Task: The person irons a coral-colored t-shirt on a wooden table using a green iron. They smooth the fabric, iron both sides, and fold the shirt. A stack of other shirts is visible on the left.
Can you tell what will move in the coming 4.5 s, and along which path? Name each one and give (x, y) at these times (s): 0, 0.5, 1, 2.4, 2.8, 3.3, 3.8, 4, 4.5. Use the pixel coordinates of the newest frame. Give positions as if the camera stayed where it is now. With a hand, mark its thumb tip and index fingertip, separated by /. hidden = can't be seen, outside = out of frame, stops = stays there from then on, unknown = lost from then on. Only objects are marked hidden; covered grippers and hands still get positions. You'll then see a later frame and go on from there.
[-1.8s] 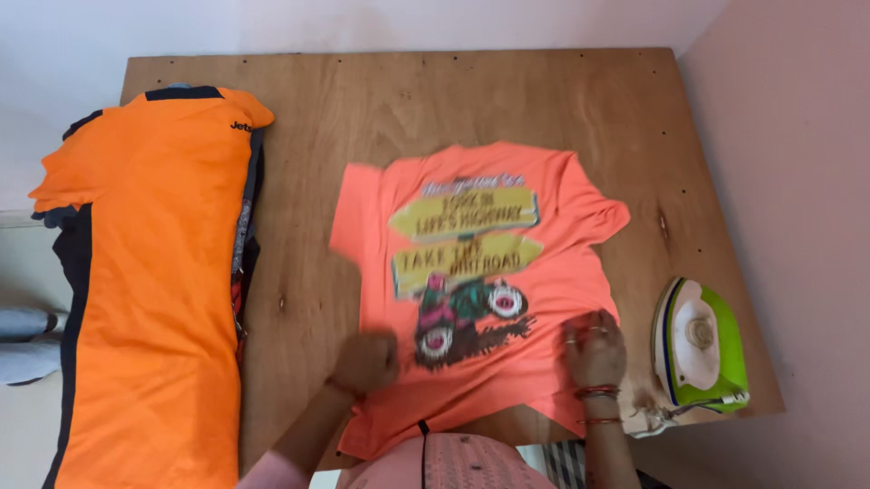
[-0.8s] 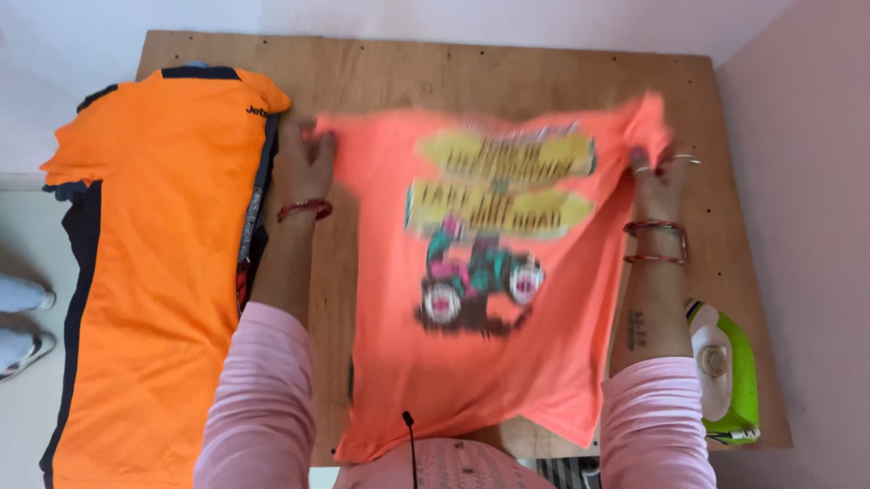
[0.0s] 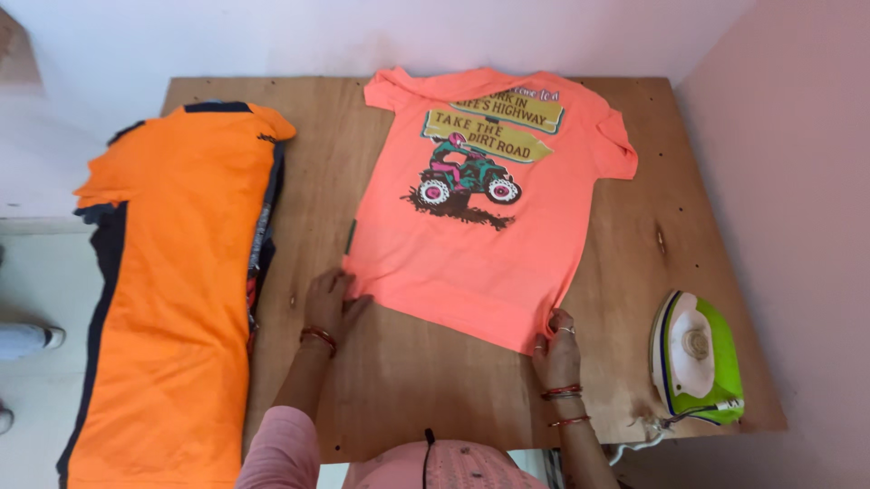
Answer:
coral printed t-shirt: (476, 183) (491, 256) (491, 256) (491, 256) (491, 256) (491, 256) (489, 269) (488, 300) (475, 337)
green and white iron: (697, 356) (697, 356) (698, 366) (588, 299) (462, 315) (569, 232) (594, 304) (596, 325) (575, 342)
left hand: (366, 298)/(350, 277) (374, 409)/(358, 396) (413, 384)/(391, 338) (422, 343)/(391, 303) (417, 340)/(392, 304) (417, 338)/(393, 300) (406, 336)/(406, 324) (411, 378)/(407, 374) (392, 283)/(381, 262)
right hand: (540, 334)/(552, 313) (664, 388)/(694, 377) (698, 376)/(715, 336) (589, 290)/(600, 266) (464, 321)/(464, 276) (569, 214)/(581, 200) (594, 294)/(608, 269) (596, 315)/(605, 289) (576, 342)/(589, 304)

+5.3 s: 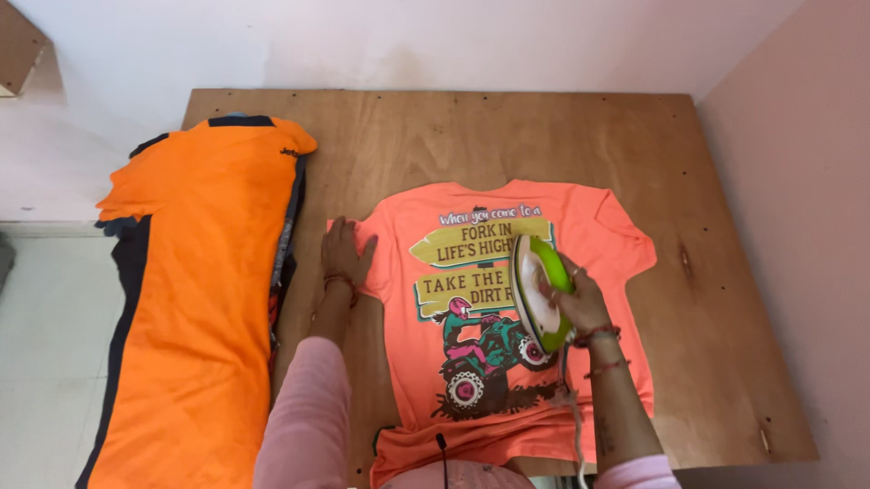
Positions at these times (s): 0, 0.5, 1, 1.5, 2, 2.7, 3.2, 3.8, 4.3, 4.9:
coral printed t-shirt: (503, 346) (503, 346) (503, 346) (503, 346) (503, 346) (503, 346) (503, 346) (503, 346) (559, 350) (598, 369)
green and white iron: (541, 292) (446, 287) (415, 257) (588, 223) (624, 262) (614, 255) (622, 224) (703, 364) (757, 402) (757, 402)
left hand: (372, 241)/(352, 224) (370, 293)/(349, 262) (373, 290)/(342, 260) (371, 290)/(340, 262) (367, 289)/(338, 263) (368, 289)/(341, 263) (365, 288)/(337, 261) (365, 292)/(343, 269) (554, 370)/(543, 380) (415, 410)/(418, 391)
right hand: (544, 287)/(556, 255) (452, 288)/(459, 247) (410, 257)/(413, 223) (584, 214)/(592, 197) (619, 262)/(638, 236) (603, 260)/(620, 234) (612, 215)/(620, 201) (699, 361)/(717, 333) (562, 389)/(576, 344) (571, 345)/(593, 306)

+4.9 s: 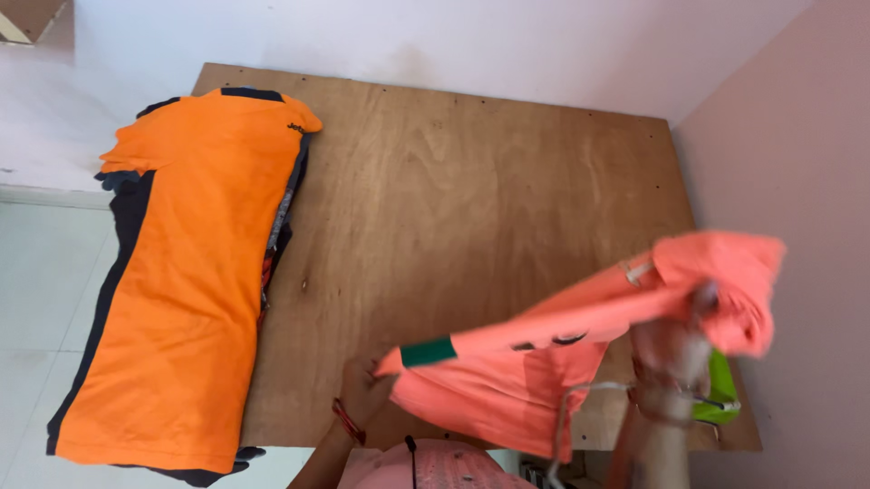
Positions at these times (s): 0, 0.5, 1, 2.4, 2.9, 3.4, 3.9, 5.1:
coral printed t-shirt: (571, 340) (539, 191) (499, 223) (493, 258) stops
green and white iron: (716, 383) (716, 383) (716, 383) (681, 362) (668, 361) (546, 291) (437, 343) (593, 336)
left hand: (396, 371)/(400, 352) (489, 405)/(529, 352) (386, 320)/(381, 288) (551, 411)/(566, 391) (491, 402)/(497, 359) (399, 388)/(373, 340) (416, 331)/(389, 292) (429, 354)/(402, 301)
right hand: (548, 318)/(571, 286) (574, 138)/(607, 118) (566, 316)/(600, 299) (682, 360)/(700, 356) (669, 354)/(693, 332) (539, 282)/(550, 257) (428, 346)/(436, 304) (589, 333)/(613, 309)

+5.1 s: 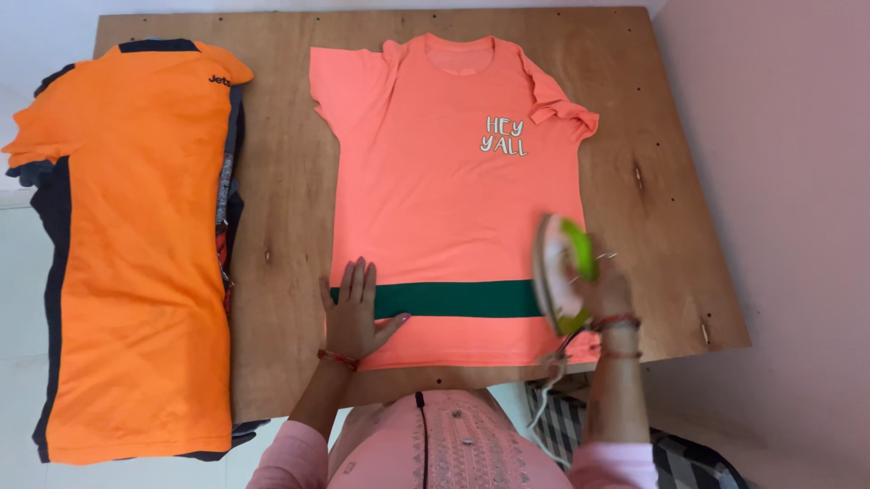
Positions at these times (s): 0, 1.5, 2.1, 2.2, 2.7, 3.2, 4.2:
coral printed t-shirt: (458, 201) (446, 229) stops
green and white iron: (565, 273) (548, 158) (512, 132) (511, 116) (483, 161) (400, 129) (481, 173)
left hand: (405, 316)/(367, 267) (330, 161)/(294, 142) (285, 147)/(255, 127) (332, 165)/(297, 136) (358, 260)/(327, 227) (357, 260)/(321, 229) (356, 264)/(322, 235)
right hand: (567, 265)/(589, 237) (548, 142)/(561, 128) (510, 119)/(524, 94) (511, 101)/(520, 78) (480, 156)/(484, 128) (392, 117)/(397, 86) (472, 158)/(477, 136)

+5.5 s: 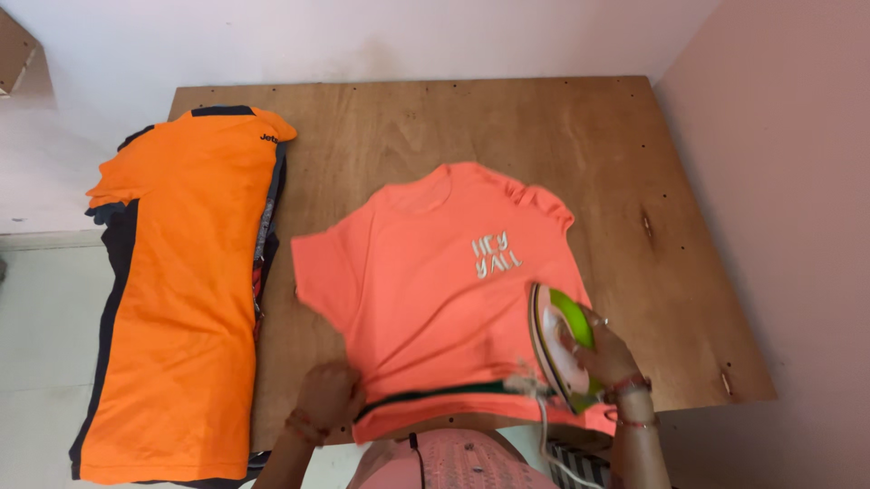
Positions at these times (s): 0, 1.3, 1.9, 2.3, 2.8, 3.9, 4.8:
coral printed t-shirt: (455, 310) (463, 290) (463, 290) (463, 290) (463, 290) (463, 290) (480, 316)
green and white iron: (565, 346) (557, 193) (493, 182) (465, 198) (521, 198) (513, 255) (464, 269)
left hand: (358, 388)/(353, 386) (447, 315)/(420, 270) (448, 314)/(418, 269) (448, 314)/(418, 269) (418, 280)/(391, 255) (444, 342)/(420, 293) (377, 249)/(364, 245)
right hand: (562, 339)/(575, 308) (557, 188)/(564, 175) (488, 181)/(497, 163) (461, 202)/(472, 182) (520, 193)/(533, 178) (524, 266)/(526, 237) (467, 274)/(475, 247)

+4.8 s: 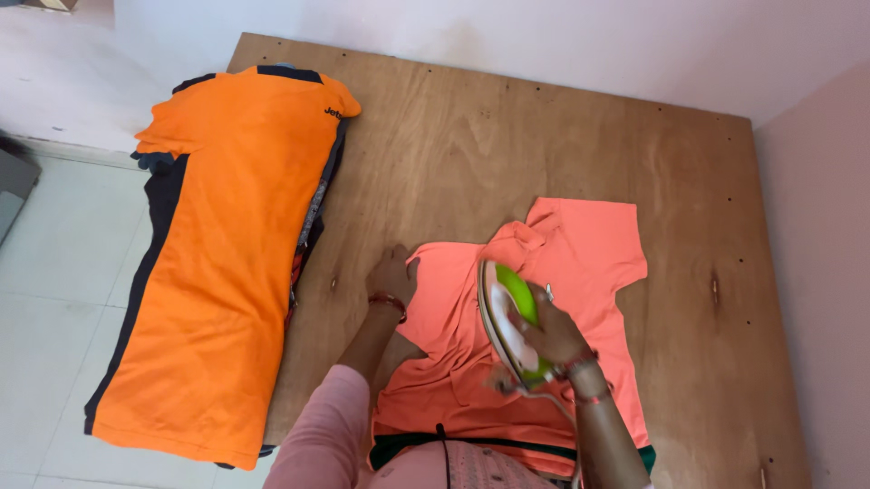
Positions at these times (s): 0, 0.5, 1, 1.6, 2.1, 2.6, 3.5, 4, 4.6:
coral printed t-shirt: (510, 353) (511, 355) (511, 355) (511, 355) (538, 360) (625, 389) (565, 222) (536, 242) (535, 281)
green and white iron: (517, 323) (474, 304) (486, 283) (697, 401) (770, 439) stops
left hand: (415, 259)/(401, 251) (429, 282)/(415, 244) (432, 283)/(395, 244) (417, 283)/(377, 251) (485, 324)/(481, 310) (468, 412)/(453, 400) (545, 454)/(553, 414) (432, 337)/(421, 305) (392, 366)/(389, 364)
right hand: (511, 316)/(524, 285) (459, 307)/(468, 270) (473, 276)/(487, 247) (690, 386)/(693, 369) (648, 380)/(676, 349) (587, 374)/(588, 346) (698, 143)/(707, 127) (612, 326)/(628, 319) (678, 419)/(710, 417)

